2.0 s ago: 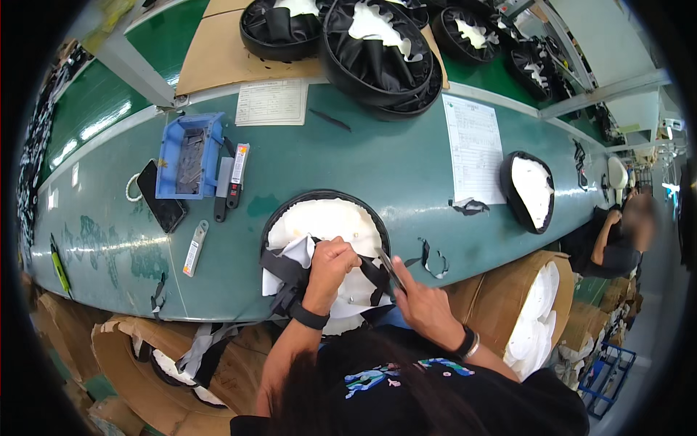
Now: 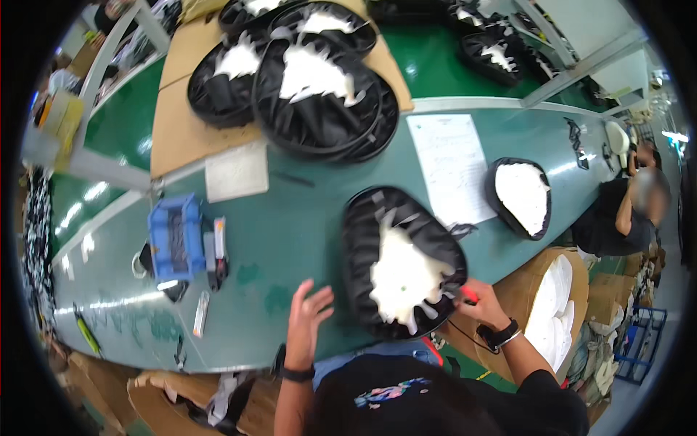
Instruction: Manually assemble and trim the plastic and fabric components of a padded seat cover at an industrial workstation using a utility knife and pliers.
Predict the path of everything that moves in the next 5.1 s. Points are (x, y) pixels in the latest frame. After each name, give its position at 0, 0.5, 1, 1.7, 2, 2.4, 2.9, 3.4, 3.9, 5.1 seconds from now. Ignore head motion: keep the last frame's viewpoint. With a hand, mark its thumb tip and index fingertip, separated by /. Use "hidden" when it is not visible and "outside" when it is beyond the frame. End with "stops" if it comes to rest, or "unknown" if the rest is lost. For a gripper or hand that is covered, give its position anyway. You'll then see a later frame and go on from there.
red utility knife: (466, 294) (380, 296) (372, 297) (364, 291) (397, 304) (393, 319) (385, 307) (375, 297) (365, 296) (375, 317)
black padded seat with white base: (403, 264) (321, 338) (319, 331) (315, 330) (311, 335) (297, 336) (305, 321) (292, 307) (274, 303) (276, 293)
left hand: (307, 301)/(314, 284) (326, 329)/(315, 311) (334, 307)/(330, 299) (346, 312)/(337, 305) (337, 326)/(324, 333) (309, 300)/(308, 307) (372, 301)/(360, 300) (341, 277)/(330, 283) (288, 269)/(291, 280) (302, 257)/(294, 255)
right hand: (456, 303)/(456, 295) (377, 313)/(375, 292) (383, 310)/(361, 289) (387, 302)/(356, 286) (407, 311)/(379, 297) (399, 335)/(389, 309) (387, 320)/(384, 291) (381, 317)/(377, 287) (367, 314)/(362, 283) (362, 335)/(374, 304)

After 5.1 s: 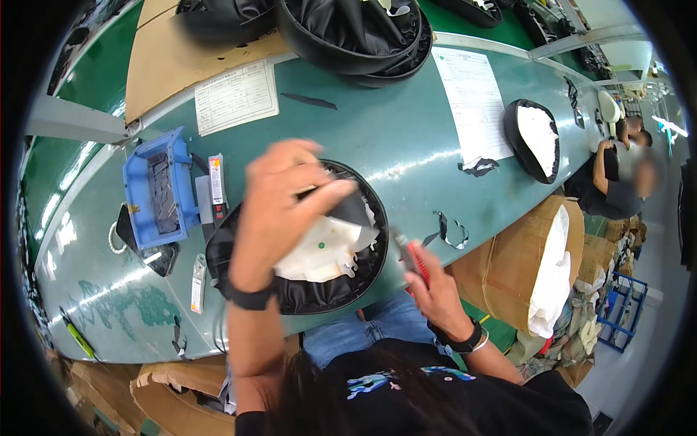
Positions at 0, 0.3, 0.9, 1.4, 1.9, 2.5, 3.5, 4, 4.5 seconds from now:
red utility knife: (412, 259) (414, 185) (404, 195) (419, 216) (424, 212) (426, 235) (391, 165) (445, 232) (439, 229)
black padded seat with white base: (303, 240) (346, 251) (363, 260) (356, 247) (350, 236) (351, 234) (378, 263) (369, 264) (361, 261)
left hand: (337, 187)/(323, 187) (294, 260)/(279, 275) (380, 223)/(362, 229) (374, 238)/(349, 243) (320, 233)/(292, 238) (365, 202)/(332, 204) (341, 254)/(333, 242) (418, 245)/(403, 251) (413, 228)/(405, 231)
right hand: (399, 282)/(409, 244) (393, 211)/(419, 170) (428, 210)/(403, 184) (443, 233)/(416, 205) (445, 230)/(414, 202) (434, 257)/(429, 219) (392, 198)/(391, 150) (457, 245)/(444, 221) (446, 247)/(443, 216)

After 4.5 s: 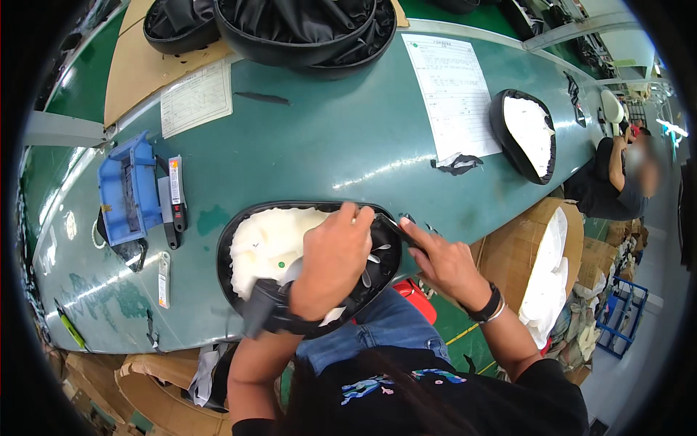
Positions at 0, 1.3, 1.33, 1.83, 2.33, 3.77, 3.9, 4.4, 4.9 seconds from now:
red utility knife: (404, 233) (347, 202) (345, 204) (383, 292) (450, 91) (376, 251) (384, 249) (393, 277) (413, 282)
black padded seat with white base: (308, 266) (287, 263) (283, 261) (258, 233) (205, 304) hidden hidden hidden hidden
black padded seat with white base: hidden hidden hidden hidden outside (301, 294) (304, 291) (298, 296) (290, 308)
left hand: (368, 232)/(358, 235) (306, 197)/(291, 210) (305, 197)/(289, 210) (116, 230)/(127, 242) (226, 302)/(220, 294) (333, 266)/(315, 253) (338, 252)/(325, 255) (334, 270)/(324, 277) (337, 306)/(316, 302)
right hand: (413, 254)/(407, 219) (375, 219)/(344, 192) (374, 223)/(343, 195) (371, 316)/(374, 278) (426, 110)/(429, 92) (375, 273)/(370, 246) (382, 273)/(377, 240) (407, 289)/(376, 267) (412, 297)/(396, 275)

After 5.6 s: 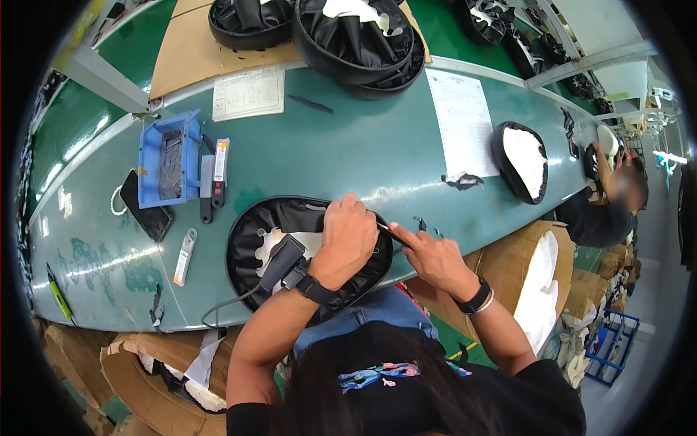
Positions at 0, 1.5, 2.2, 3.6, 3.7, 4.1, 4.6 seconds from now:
red utility knife: (394, 234) (379, 214) (367, 222) (381, 224) (391, 237) (406, 291) (330, 191)
black padded seat with white base: (308, 259) (311, 264) (307, 249) (303, 233) (294, 220) (296, 224) (328, 270)
left hand: (368, 229)/(360, 230) (339, 254)/(326, 254) (335, 214)/(324, 209) (273, 219)/(254, 227) (236, 229)/(225, 236) (180, 256)/(178, 251) (335, 259)/(325, 253)
right hand: (406, 254)/(396, 225) (402, 223)/(376, 206) (384, 240)/(364, 208) (397, 246)/(373, 215) (406, 262)/(389, 229) (416, 308)/(412, 280) (342, 218)/(327, 178)

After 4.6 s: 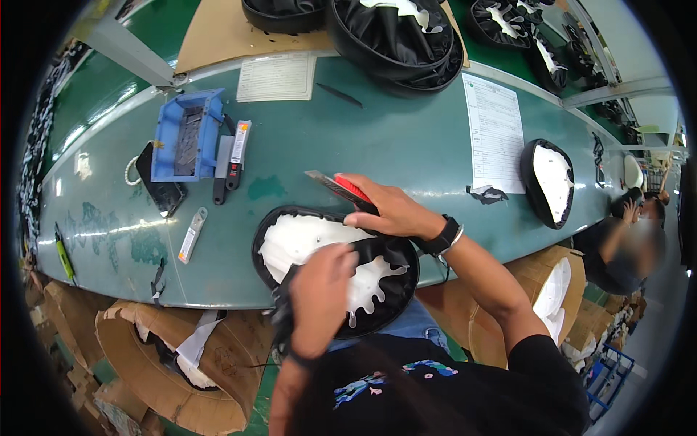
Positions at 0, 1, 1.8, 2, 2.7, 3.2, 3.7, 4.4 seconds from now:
red utility knife: (346, 190) (407, 277) (403, 267) (404, 225) (398, 211) (405, 198) (412, 274) (512, 73)
black padded seat with white base: (334, 270) (326, 272) (312, 237) (323, 237) (343, 250) (341, 238) (331, 216) (146, 293)
left hand: (343, 260)/(333, 252) (359, 265)/(349, 274) (320, 180)/(296, 191) (286, 206)/(276, 221) (336, 208)/(318, 221) (359, 201)/(348, 196) (189, 184)/(190, 192) (274, 263)/(275, 260)
right hand: (356, 219)/(346, 175) (414, 298)/(412, 264) (403, 289)/(411, 250) (415, 253)/(406, 218) (428, 231)/(391, 205) (430, 214)/(404, 187) (413, 297)/(423, 263) (494, 78)/(499, 71)

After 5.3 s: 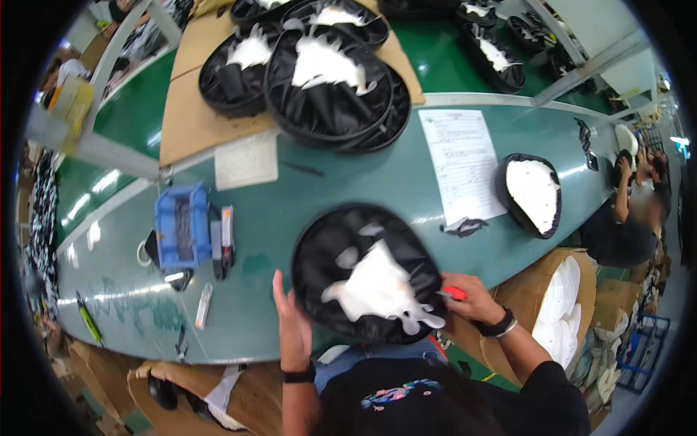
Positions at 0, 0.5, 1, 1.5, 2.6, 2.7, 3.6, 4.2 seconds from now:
red utility knife: (452, 293) (395, 306) (376, 312) (400, 313) (394, 314) (391, 329) (374, 300) (386, 340)
black padded seat with white base: (367, 276) (332, 325) (330, 325) (330, 324) (317, 310) (316, 312) (333, 322) (319, 317)
left hand: (288, 303)/(285, 279) (357, 310)/(341, 299) (353, 315)/(345, 319) (362, 324)/(348, 325) (363, 282)/(350, 289) (337, 264)/(327, 277) (316, 261)/(305, 273) (220, 283)/(223, 288)
right hand: (444, 300)/(443, 288) (387, 321)/(387, 298) (393, 325)/(364, 304) (419, 324)/(395, 307) (397, 330)/(397, 301) (395, 340)/(397, 310) (385, 317)/(377, 282) (392, 357)/(392, 325)

